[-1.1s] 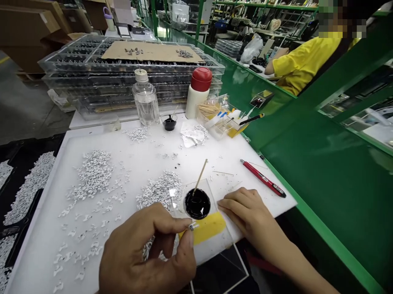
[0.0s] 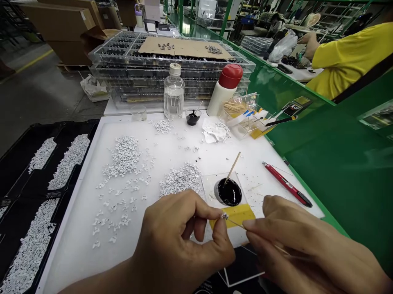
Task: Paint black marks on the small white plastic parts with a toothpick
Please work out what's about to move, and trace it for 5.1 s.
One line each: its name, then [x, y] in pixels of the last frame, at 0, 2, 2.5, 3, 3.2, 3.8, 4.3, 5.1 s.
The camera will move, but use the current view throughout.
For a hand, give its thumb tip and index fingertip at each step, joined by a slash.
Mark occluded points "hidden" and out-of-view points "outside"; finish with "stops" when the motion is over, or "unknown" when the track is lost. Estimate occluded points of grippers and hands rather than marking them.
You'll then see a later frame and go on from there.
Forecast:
left hand: [208, 213]/[213, 225] [208, 213]/[214, 221] [210, 216]/[215, 222] [211, 219]/[217, 222] [210, 217]/[216, 222] [211, 217]/[214, 222] [210, 218]/[212, 222] [212, 220]/[214, 223]

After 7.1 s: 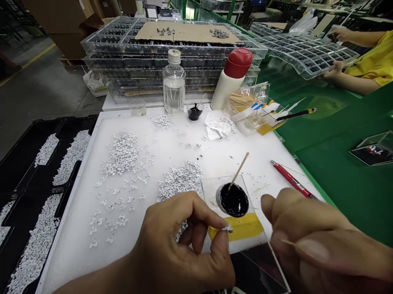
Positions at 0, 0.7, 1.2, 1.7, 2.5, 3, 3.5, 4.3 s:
wooden toothpick: hidden hidden [243, 231] [242, 234] [241, 233] [252, 197] [259, 175] hidden

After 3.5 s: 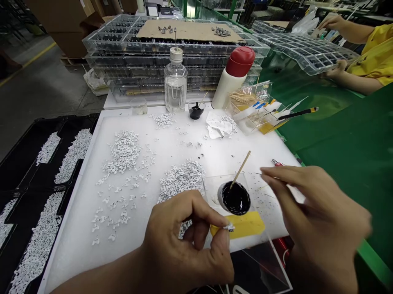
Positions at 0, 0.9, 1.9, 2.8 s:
wooden toothpick: [262, 174] hidden [242, 233] [241, 234]
right hand: [268, 184]/[264, 174] [282, 243]/[261, 217] [266, 238]/[238, 230] [268, 227]/[240, 233]

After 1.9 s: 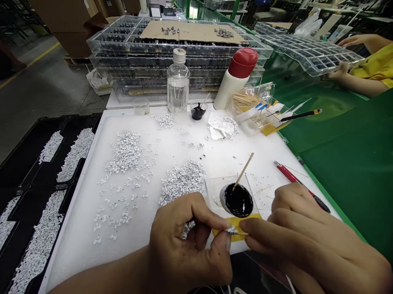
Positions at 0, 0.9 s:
right hand: [269, 240]/[241, 232] [271, 230]/[243, 235]

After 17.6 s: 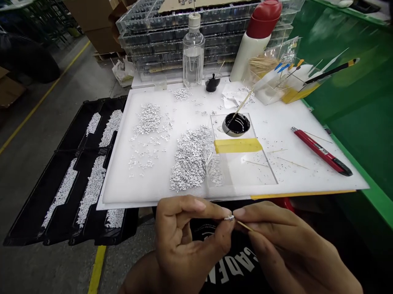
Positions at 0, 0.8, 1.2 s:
left hand: [223, 216]/[201, 209] [230, 219]/[210, 219] [232, 221]/[209, 213]
right hand: [250, 230]/[245, 231] [246, 221]/[242, 226] [267, 223]/[266, 209]

